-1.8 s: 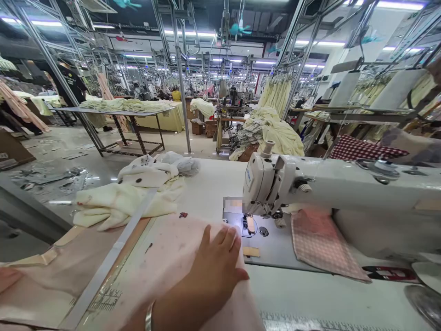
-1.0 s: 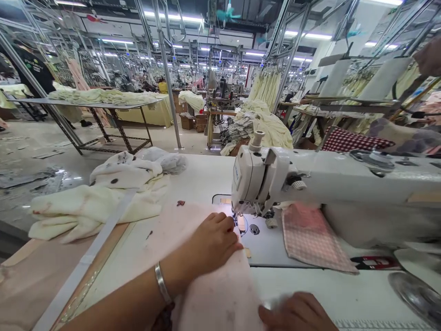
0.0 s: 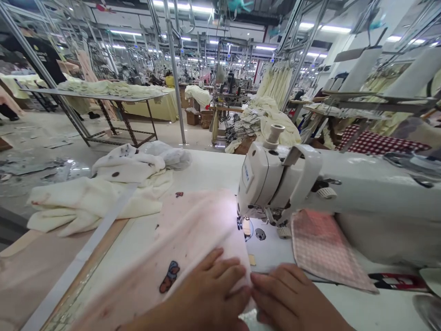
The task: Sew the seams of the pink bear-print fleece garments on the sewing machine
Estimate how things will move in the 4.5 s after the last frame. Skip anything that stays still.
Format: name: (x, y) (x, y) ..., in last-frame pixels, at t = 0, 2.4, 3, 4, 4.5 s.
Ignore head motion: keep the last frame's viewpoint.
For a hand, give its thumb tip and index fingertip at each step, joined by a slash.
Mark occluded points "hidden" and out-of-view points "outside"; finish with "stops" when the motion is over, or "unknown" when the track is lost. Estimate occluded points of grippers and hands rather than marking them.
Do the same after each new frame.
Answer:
pink bear-print fleece garment: (183, 253) (156, 319) (174, 290) (162, 298) (163, 293)
left hand: (255, 324)/(250, 293) (196, 180)/(204, 162) (220, 272)/(226, 287) (233, 275)/(232, 274) (231, 269)/(233, 273)
right hand: (263, 303)/(253, 295) outside (252, 324)/(242, 309) outside outside

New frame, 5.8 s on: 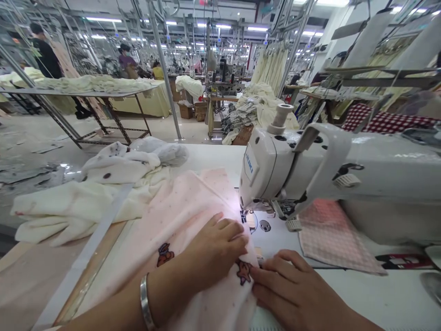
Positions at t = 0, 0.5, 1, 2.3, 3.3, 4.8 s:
pink bear-print fleece garment: (183, 248) (194, 239) (193, 274) (177, 251) (163, 256) (173, 238)
left hand: (243, 245)/(248, 243) (233, 203)/(234, 204) (239, 285)/(249, 260) (191, 277)/(200, 230) (227, 249)/(226, 252) (204, 244)/(215, 225)
right hand: (267, 288)/(253, 289) (254, 238)/(245, 234) (147, 275)/(144, 239) (255, 295)/(237, 255) (253, 237)/(254, 243) (266, 211)/(268, 213)

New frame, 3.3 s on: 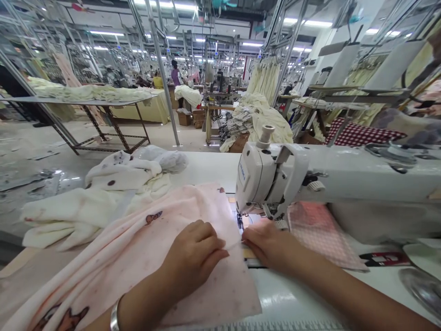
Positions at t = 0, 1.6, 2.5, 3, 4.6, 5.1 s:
pink bear-print fleece garment: (165, 257) (175, 240) (168, 254) (160, 255) hidden (201, 268)
left hand: (224, 248)/(223, 252) (203, 245)/(213, 228) (207, 300)/(214, 260) (230, 259)/(240, 252) unknown
right hand: (248, 239)/(249, 244) (260, 215)/(263, 217) (256, 260)/(248, 256) (259, 272)/(261, 277) (263, 218)/(265, 222) (260, 226)/(259, 232)

